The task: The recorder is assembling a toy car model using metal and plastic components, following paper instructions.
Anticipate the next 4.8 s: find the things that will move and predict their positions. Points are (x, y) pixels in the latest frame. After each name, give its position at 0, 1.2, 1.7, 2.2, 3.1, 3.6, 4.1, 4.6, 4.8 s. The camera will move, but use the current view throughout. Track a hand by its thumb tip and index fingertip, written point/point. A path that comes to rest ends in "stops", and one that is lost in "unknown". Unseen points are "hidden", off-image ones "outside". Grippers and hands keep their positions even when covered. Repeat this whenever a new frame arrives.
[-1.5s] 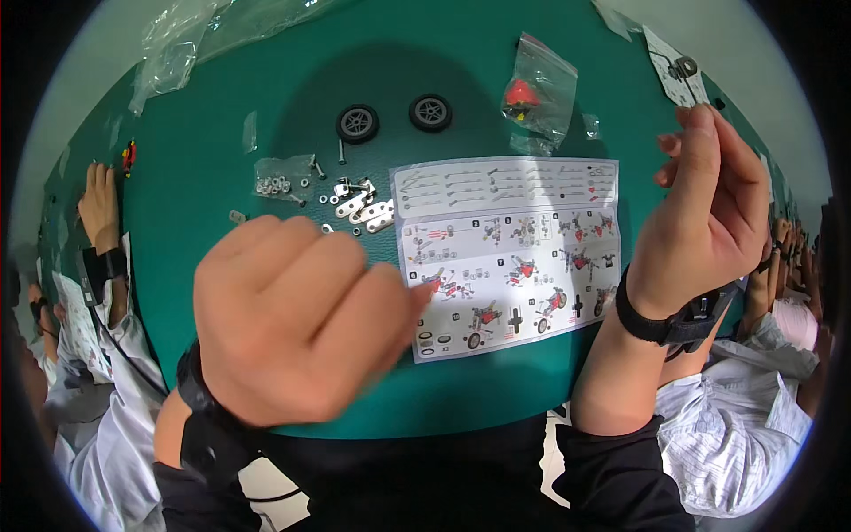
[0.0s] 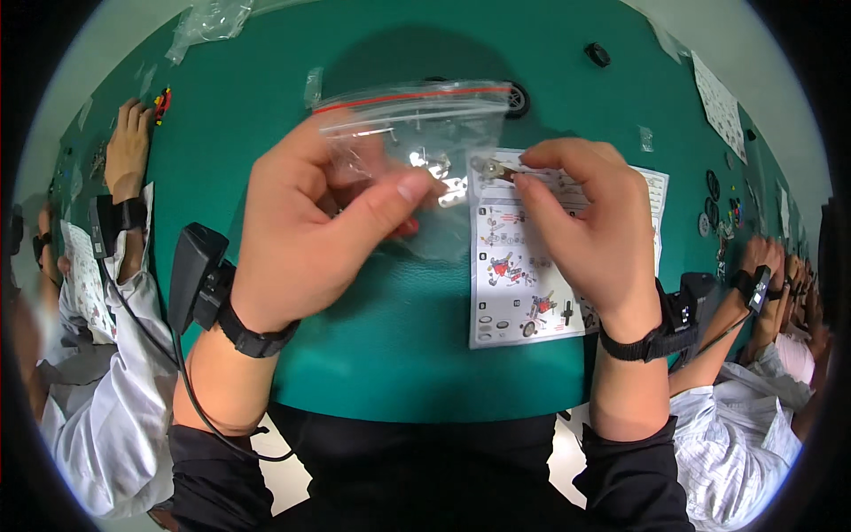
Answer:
clear zip bag with red, yellow and black parts: (419, 162) (436, 237) (464, 200) (460, 194) (465, 228) (452, 206) (457, 206) (425, 210) (420, 209)
metal strip and bracket assembly: (503, 170) (493, 146) stops
left hand: (405, 189)/(385, 177) (398, 237)/(400, 226) (407, 240)/(396, 138) (364, 182)/(370, 125) (389, 205)/(412, 174) (334, 173)/(370, 147) (373, 184)/(394, 165) (362, 175)/(363, 180) (368, 175)/(365, 177)
right hand: (545, 171)/(547, 165) (475, 245)/(493, 215) (560, 179)/(531, 180) (585, 244)/(522, 205) (515, 260)/(493, 203) (500, 235)/(491, 185) (493, 252)/(460, 196) (430, 257)/(427, 193) (432, 253)/(428, 197)

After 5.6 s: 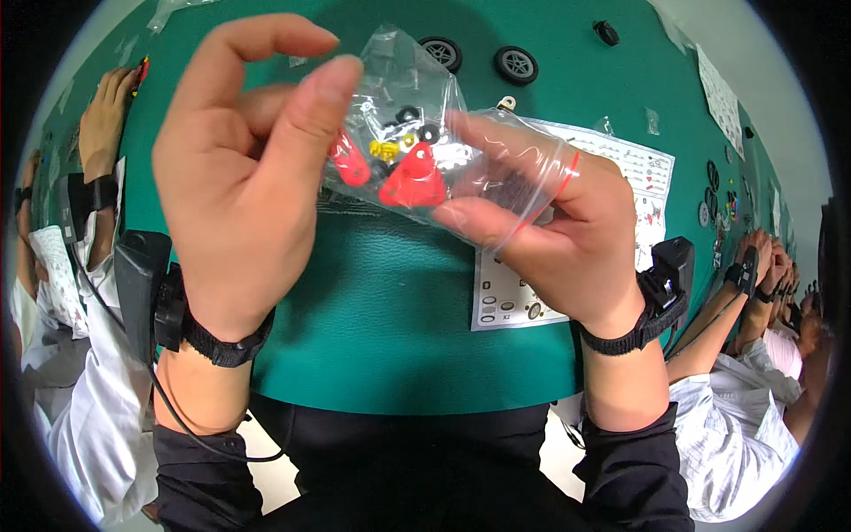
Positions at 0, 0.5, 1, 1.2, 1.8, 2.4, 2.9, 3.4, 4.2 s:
clear zip bag with red, yellow and black parts: (439, 149) (445, 141) (456, 136) (451, 129) (467, 92) (510, 180) (393, 60) (403, 76) (403, 76)
small yellow plastic peg: hidden hidden hidden hidden (496, 134) (549, 162) hidden hidden (525, 288)
left hand: (336, 80)/(320, 45) (378, 108)/(346, 30) (361, 105)/(341, 46) (371, 102)/(344, 44) (422, 120)/(389, 43) (403, 206)/(453, 121) (312, 88)/(363, 33) (516, 241)/(519, 172) (495, 313)/(495, 291)
right hand: (448, 224)/(450, 137) (453, 220)/(459, 133) (468, 219)/(467, 136) (469, 199)/(463, 129) (503, 158)/(497, 118) (566, 183)/(534, 148) (649, 134)/(629, 101) (563, 219)/(553, 195) (522, 277)/(552, 197)

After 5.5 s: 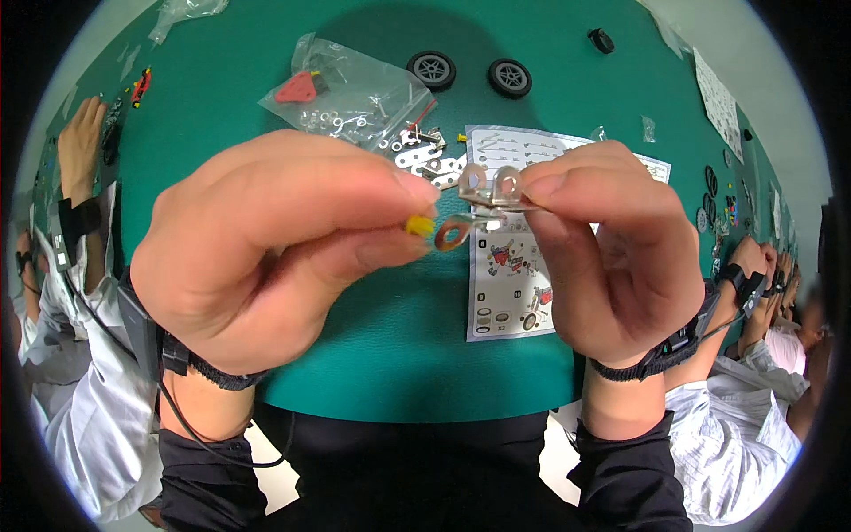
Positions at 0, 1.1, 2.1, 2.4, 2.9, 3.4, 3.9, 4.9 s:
metal strip and bracket assembly: (489, 203) (479, 278) (501, 301) (494, 302) (500, 279) (493, 290) (491, 228) (498, 229)
small yellow plastic peg: (420, 226) (458, 316) hidden hidden (469, 321) (458, 332) (466, 260) (456, 257)
left hand: (377, 231)/(391, 192) (397, 327)/(397, 282) (444, 350)/(455, 320) (448, 352)/(455, 326) (423, 337)/(428, 310) (427, 342)/(427, 324) (446, 300)/(415, 216) (439, 306)/(414, 233)
right hand: (540, 208)/(548, 191) (518, 257)/(514, 235) (524, 282)/(508, 253) (510, 303)/(498, 263) (487, 340)/(477, 272) (471, 336)/(461, 292) (526, 249)/(523, 183) (527, 246)/(537, 238)

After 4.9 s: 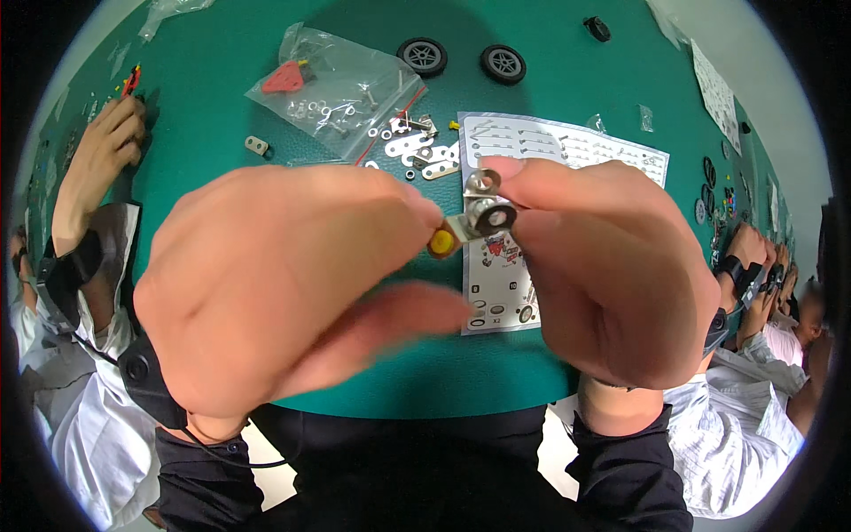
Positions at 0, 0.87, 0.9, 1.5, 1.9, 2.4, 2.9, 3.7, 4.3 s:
metal strip and bracket assembly: (487, 213) (460, 226) (461, 225) (438, 268) (421, 257) (422, 233) (418, 222) (399, 244) (416, 271)
small yellow plastic peg: (441, 242) (397, 236) (401, 235) (406, 265) (387, 238) (409, 185) (422, 181) (394, 172) (433, 199)
left hand: (423, 295)/(393, 215) (429, 300)/(406, 214) (432, 304)/(406, 212) (433, 348)/(420, 231) (408, 314)/(410, 215) (435, 298)/(419, 193) (385, 251)/(404, 199) (331, 220)/(389, 197) (390, 214)/(414, 211)
right hand: (518, 231)/(527, 220) (481, 252)/(479, 207) (479, 253)/(475, 204) (467, 302)/(434, 246) (471, 289)/(438, 263) (462, 256)/(444, 294) (437, 278)/(410, 310) (423, 302)/(394, 298) (452, 245)/(456, 229)

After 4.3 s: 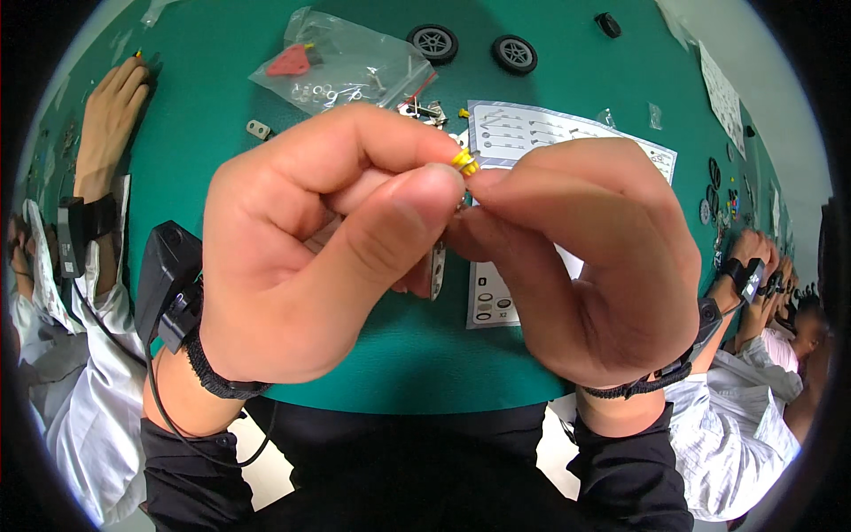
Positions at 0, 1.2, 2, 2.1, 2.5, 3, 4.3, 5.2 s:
metal strip and bracket assembly: (444, 239) (440, 189) (434, 217) (433, 220) (441, 245) (393, 180) (450, 218) (450, 233)
small yellow plastic peg: (465, 162) (456, 178) (454, 211) (452, 214) (453, 240) (383, 127) (403, 186) (406, 214)
left hand: (424, 171)/(441, 178) (428, 211)/(425, 177) (423, 237)/(415, 185) (422, 237)/(413, 190) (398, 243)/(385, 212) (362, 197)/(393, 131) (421, 252)/(415, 117) (455, 282)/(410, 66)
right hand: (480, 216)/(493, 192) (465, 221)/(467, 193) (435, 240)/(432, 204) (435, 241)/(430, 208) (432, 246)/(416, 227) (454, 219)/(435, 160) (483, 283)/(466, 253) (490, 283)/(477, 257)

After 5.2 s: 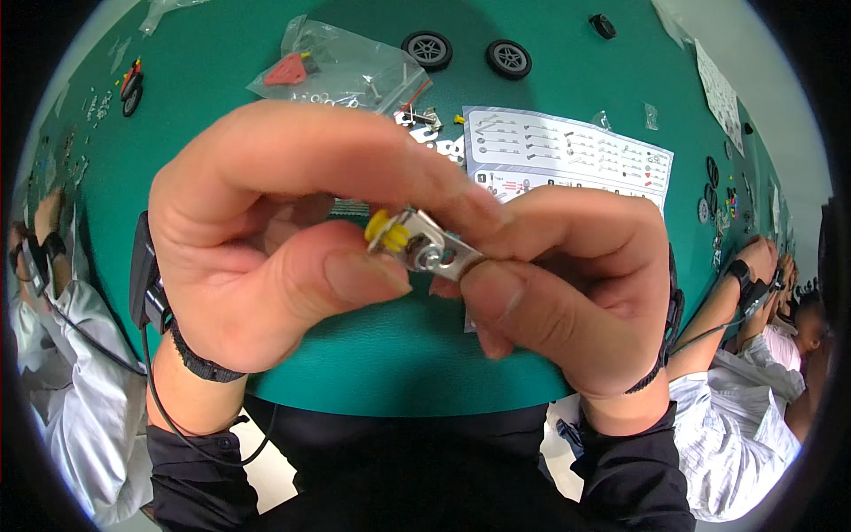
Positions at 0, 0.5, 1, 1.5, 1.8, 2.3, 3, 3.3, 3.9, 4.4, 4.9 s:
metal strip and bracket assembly: (431, 250) (436, 186) (430, 207) (445, 233) (451, 240) (440, 240) (443, 263) (440, 270) (452, 257) (464, 245) (442, 253)
small yellow plastic peg: (387, 233) (378, 202) hidden hidden hidden (380, 277) (374, 311) (370, 315) (379, 284) (391, 266) hidden
left hand: (422, 310)/(389, 82) (461, 344)/(428, 108) (416, 271)/(417, 173) (433, 306)/(422, 179) (442, 318)/(435, 180) (426, 315)/(404, 158) (425, 306)/(388, 212) (427, 337)/(381, 213) (414, 386)/(361, 222) (427, 385)/(381, 184) (399, 292)/(415, 205)
right hand: (475, 296)/(464, 270) (511, 213)/(502, 174) (498, 237)/(483, 195) (499, 253)/(491, 214) (499, 257)/(487, 219) (505, 278)/(483, 208) (477, 290)/(483, 236) (480, 296)/(488, 246) (493, 284)/(495, 242) (511, 265)/(513, 234) (496, 266)/(494, 241)

